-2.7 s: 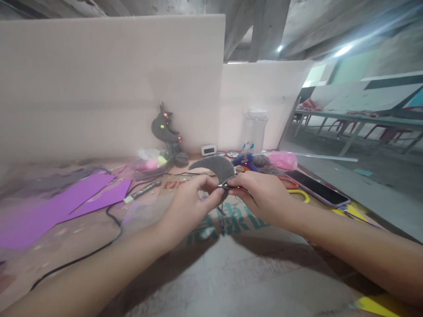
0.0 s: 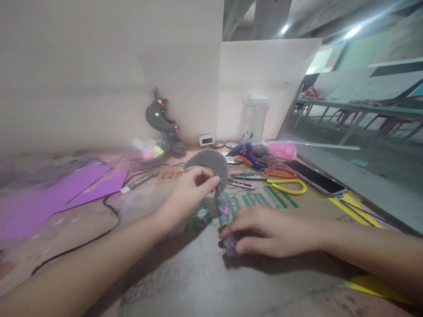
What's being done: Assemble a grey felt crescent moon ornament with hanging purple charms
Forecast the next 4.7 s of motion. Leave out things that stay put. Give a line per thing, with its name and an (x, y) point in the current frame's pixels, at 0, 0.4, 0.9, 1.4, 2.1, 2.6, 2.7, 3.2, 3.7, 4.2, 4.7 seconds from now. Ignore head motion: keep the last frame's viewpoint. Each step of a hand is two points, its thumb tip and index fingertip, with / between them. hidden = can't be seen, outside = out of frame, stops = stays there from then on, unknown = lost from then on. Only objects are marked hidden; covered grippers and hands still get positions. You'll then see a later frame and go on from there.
grey crescent moon ornament with purple charms: (217, 163) (227, 190) (225, 199) (228, 196) stops
blue hot glue gun: (243, 151) (243, 151) (243, 151) (243, 151) (243, 151) (243, 150) (242, 151) (255, 144) (260, 177) (253, 187) (252, 193)
left hand: (220, 179)/(215, 185) (225, 201)/(225, 199) (218, 197)/(225, 198) (218, 202)/(223, 204) (224, 206)/(223, 204) (221, 203)/(223, 203) (222, 201)/(223, 203) (220, 200)/(227, 198) (220, 197)/(221, 200) (217, 195)/(219, 200) (217, 195)/(219, 197)
right hand: (234, 249)/(223, 250) (236, 213)/(238, 220) (235, 199)/(227, 196) (228, 256)/(212, 238) (256, 159)/(261, 166) (244, 160)/(246, 155) (241, 160)/(245, 158) (254, 154)/(251, 154) (255, 184)/(258, 189) (252, 195)/(265, 205) (249, 204)/(247, 199)

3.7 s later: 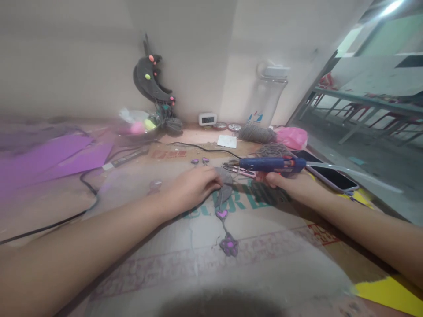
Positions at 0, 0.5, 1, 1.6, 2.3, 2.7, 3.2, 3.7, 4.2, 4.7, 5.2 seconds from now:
blue hot glue gun: (271, 165) (261, 176) (259, 183) (259, 182) (258, 180) (258, 180) (257, 180) (258, 188) (265, 179) (265, 131) (251, 133)
right hand: (260, 173)/(261, 179) (253, 185)/(268, 196) (250, 194)/(248, 188) (251, 192)/(247, 186) (249, 190)/(251, 186) (248, 188)/(247, 182) (248, 188)/(247, 184) (249, 199)/(258, 192) (256, 191)/(260, 188) (261, 137)/(263, 145) (255, 138)/(259, 139)

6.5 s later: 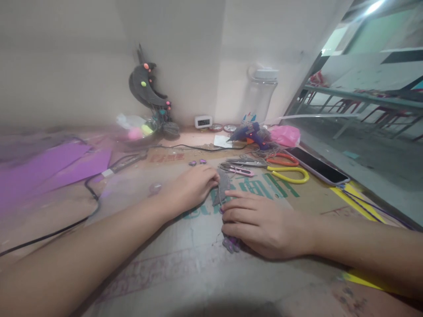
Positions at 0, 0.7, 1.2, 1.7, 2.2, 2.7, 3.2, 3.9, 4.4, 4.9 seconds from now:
pink thread snips: (240, 171) (240, 171) (240, 171) (240, 171) (239, 170) (263, 154) (239, 181) (240, 181) (243, 186) (245, 187)
left hand: (216, 181)/(217, 186) (217, 182)/(219, 185) (217, 181)/(219, 179) (212, 176)/(218, 177) (215, 183)/(219, 182) (216, 182)/(219, 181) (217, 184)/(221, 185) (219, 187)/(223, 188) (219, 189)/(222, 192) (220, 191)/(225, 192)
right hand: (235, 235)/(225, 236) (235, 239)/(224, 240) (236, 237)/(225, 241) (246, 204)/(234, 201) (247, 173)/(243, 171) (262, 158)/(258, 158) (254, 180)/(240, 178) (255, 180)/(240, 178) (259, 181)/(245, 181) (259, 180)/(249, 183)

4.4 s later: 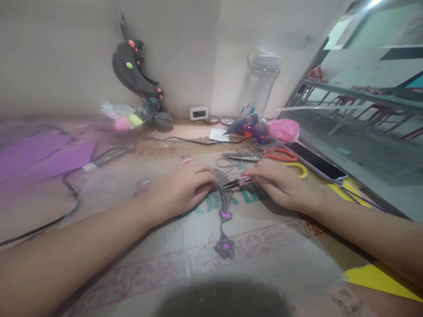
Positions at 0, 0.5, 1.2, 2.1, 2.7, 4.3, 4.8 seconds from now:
left hand: (213, 186)/(217, 188) (215, 187)/(220, 188) (213, 185)/(218, 181) (217, 187)/(210, 186) (223, 204)/(219, 199) (207, 168)/(198, 187) unknown

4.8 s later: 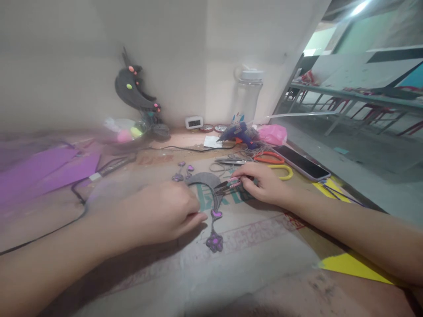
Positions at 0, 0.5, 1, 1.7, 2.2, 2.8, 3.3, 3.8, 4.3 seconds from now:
pink thread snips: (231, 183) (232, 180) (232, 169) (235, 165) (265, 210) (240, 176) (236, 172) (236, 164) (230, 180)
right hand: (244, 178)/(232, 179) (243, 175)/(233, 178) (238, 170)/(237, 173) (240, 166)/(243, 173) (269, 215)/(276, 214) (241, 172)/(249, 185) (235, 173)/(244, 183) (238, 163)/(240, 171) (234, 180)/(232, 183)

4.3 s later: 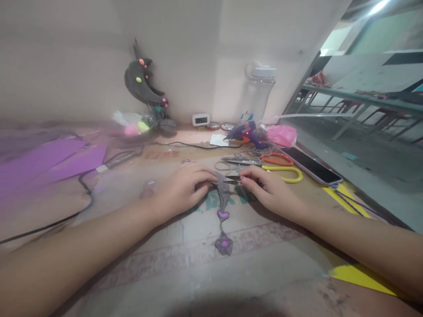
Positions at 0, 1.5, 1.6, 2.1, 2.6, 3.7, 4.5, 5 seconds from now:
grey crescent moon ornament with purple charms: (222, 183) (223, 183) (223, 183) (223, 183) (222, 184) (220, 157) (218, 161) (220, 157)
pink thread snips: (238, 180) (233, 188) (233, 189) (234, 190) (236, 184) (235, 185) hidden hidden
left hand: (210, 183)/(219, 184) (211, 187)/(220, 185) (211, 188)/(220, 185) (211, 188)/(220, 186) (212, 187)/(221, 182) (210, 162)/(210, 155) (216, 177)/(215, 183) (206, 166)/(213, 175)
right hand: (242, 180)/(240, 183) (238, 186)/(235, 188) (238, 188)/(234, 189) (238, 188)/(234, 190) (240, 183)/(237, 186) (229, 171)/(231, 175) (223, 180)/(229, 183) (225, 177)/(231, 178)

